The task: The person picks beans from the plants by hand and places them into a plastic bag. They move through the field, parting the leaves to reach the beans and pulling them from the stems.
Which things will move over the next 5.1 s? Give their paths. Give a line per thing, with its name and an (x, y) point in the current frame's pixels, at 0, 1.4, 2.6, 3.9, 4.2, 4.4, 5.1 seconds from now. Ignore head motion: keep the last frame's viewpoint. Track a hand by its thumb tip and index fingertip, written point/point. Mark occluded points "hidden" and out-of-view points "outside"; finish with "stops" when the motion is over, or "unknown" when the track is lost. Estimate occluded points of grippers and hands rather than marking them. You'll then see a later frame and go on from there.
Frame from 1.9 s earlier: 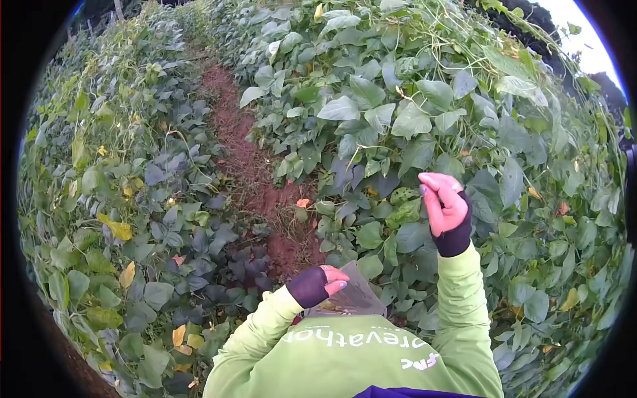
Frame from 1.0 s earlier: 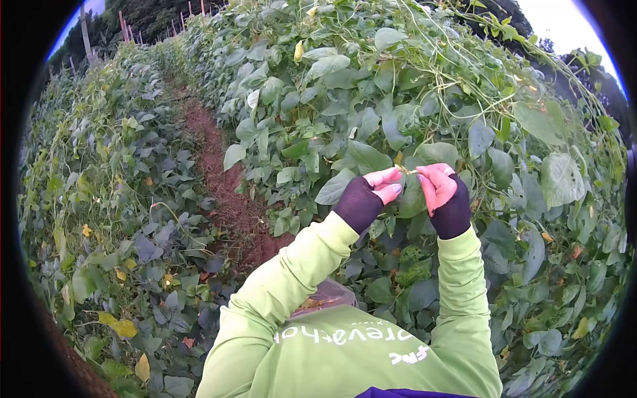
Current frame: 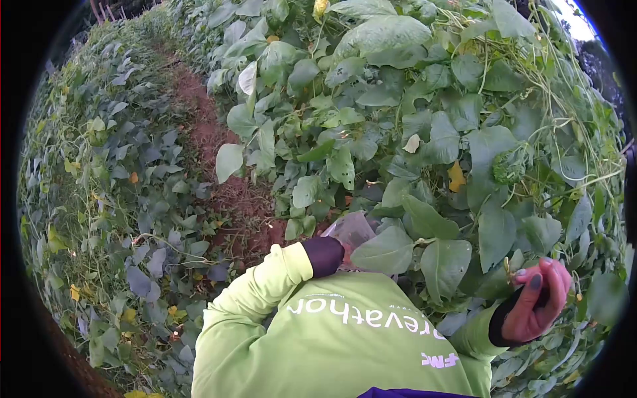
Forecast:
clear plastic bag: (350, 237) (271, 189) (177, 156) (173, 91) (164, 74) (165, 68) (165, 68)
left hand: (339, 264)/(350, 264) (258, 199)/(264, 197) (176, 166)/(178, 167) (159, 104)/(160, 103) (155, 80)/(156, 80) (162, 65)/(164, 64) (196, 29)/(198, 27)
right hand: (536, 278)/(551, 265) (356, 128)/(357, 129) (190, 146)/(186, 144) (195, 91)/(195, 87) (182, 74)/(184, 73) (184, 68)/(186, 67) (229, 16)/(228, 15)

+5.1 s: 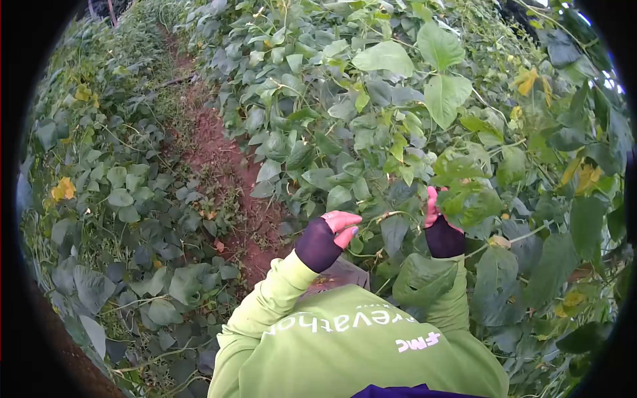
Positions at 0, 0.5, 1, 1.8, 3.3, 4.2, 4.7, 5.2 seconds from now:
clear plastic bag: (338, 279) (338, 279) (234, 193) (260, 212) (263, 220) (244, 202) (274, 183) (274, 183)
left hand: (354, 231)/(359, 221) (283, 186)/(291, 180) (217, 162)/(223, 157) (266, 16)/(264, 15) (266, 9)/(269, 9) (246, 28)/(241, 17) (175, 131)/(178, 127) (182, 93)/(184, 91)
right hand: (454, 209)/(443, 192) (430, 225)/(428, 211) (236, 203)/(236, 198) (266, 237)/(270, 229) (271, 247)/(277, 240) (256, 226)/(258, 218) (226, 157)/(224, 152) outside

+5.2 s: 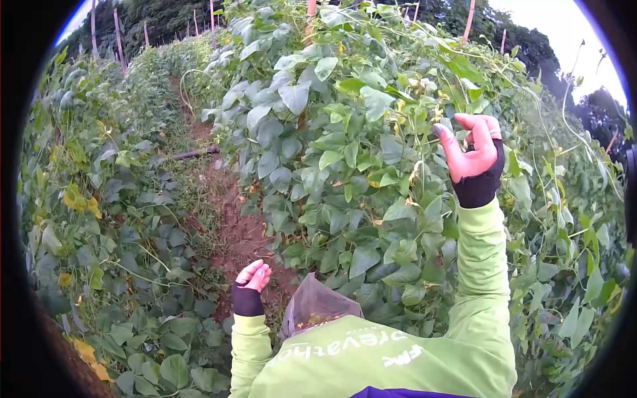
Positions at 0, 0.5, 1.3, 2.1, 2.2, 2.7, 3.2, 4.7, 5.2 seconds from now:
left hand: (259, 271)/(258, 262) (276, 212)/(277, 205) (204, 193)/(208, 189) (182, 172)/(186, 169) (184, 168)/(187, 166) (182, 163)/(183, 162) (189, 129)/(191, 128) (186, 116)/(189, 116) (186, 115)/(189, 116)
right hand: (445, 133)/(459, 122) (442, 111)/(444, 111) (371, 111)/(375, 106) (221, 131)/(221, 126) (214, 123)/(213, 119) (223, 127)/(221, 124) (216, 115)/(215, 114) (211, 69)/(210, 65) (212, 94)/(215, 93)

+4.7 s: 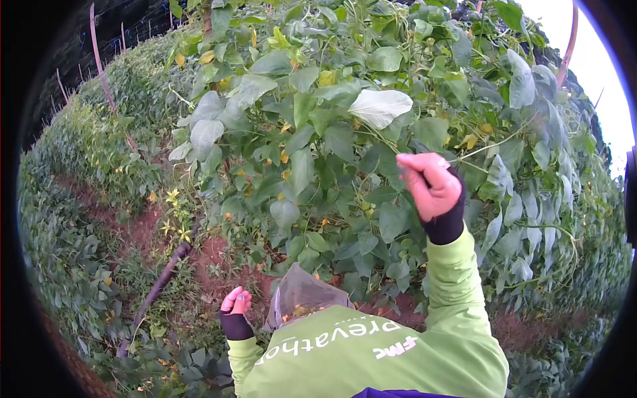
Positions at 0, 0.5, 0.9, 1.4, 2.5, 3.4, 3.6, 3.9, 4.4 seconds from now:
left hand: (239, 295)/(239, 288) (235, 293)/(236, 286) (212, 303)/(212, 296) (184, 313)/(183, 308) (112, 278)/(113, 278) (98, 240)/(99, 241) (97, 237)/(97, 238) (92, 233)/(93, 234) (65, 194)/(66, 194)
right hand: (402, 175)/(397, 164) (376, 231)/(373, 225) (315, 281)/(315, 281) (248, 264)/(248, 264) (144, 182)/(143, 182) (103, 91)/(114, 73) (103, 83)/(112, 75) (109, 79)/(112, 77) (115, 75)/(119, 74)

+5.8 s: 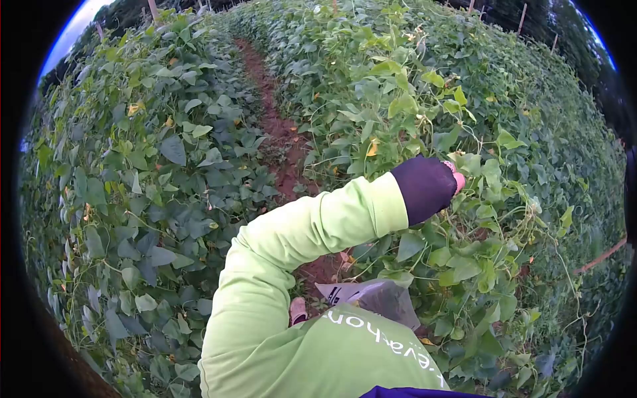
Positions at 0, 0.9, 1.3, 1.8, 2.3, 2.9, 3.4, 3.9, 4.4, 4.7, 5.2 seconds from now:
clear plastic bag: (378, 300) (368, 290) (345, 289) (345, 283) (352, 283) (347, 288) (342, 289) (375, 287) stops
left hand: (441, 192)/(448, 187) (356, 304)/(361, 300) (324, 292)/(328, 286) (315, 291)/(319, 285) (319, 290)/(323, 285) (311, 294)/(314, 289) (304, 293)/(307, 288) (352, 250)/(358, 243) (421, 209)/(428, 211) (422, 198)/(428, 200) (403, 225)/(410, 221)

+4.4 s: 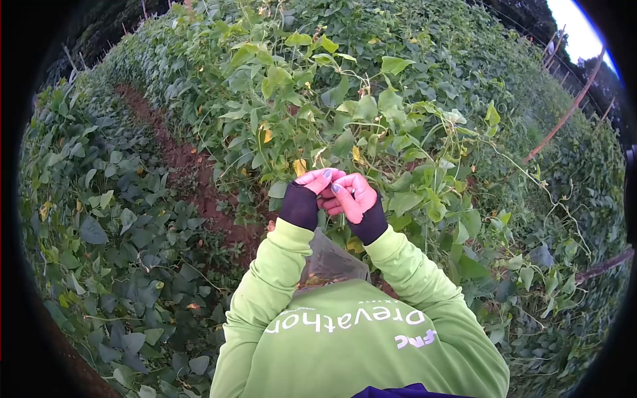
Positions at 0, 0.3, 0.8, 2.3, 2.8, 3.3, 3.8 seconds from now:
small withered bean bud: hidden hidden hidden (446, 128) (405, 148) (379, 174) (368, 179)
left hand: (326, 174)/(336, 171) (321, 162)/(330, 161) (314, 199)/(323, 191) (434, 140)/(432, 124) (398, 155)/(402, 147) (381, 178)/(387, 170) (375, 181)/(378, 172)
right hand: (338, 185)/(336, 187) (343, 191)/(339, 192) (430, 193)/(423, 185) (464, 140)/(465, 129) (468, 135)/(467, 130) (451, 127)/(436, 116) (452, 128)/(446, 122)

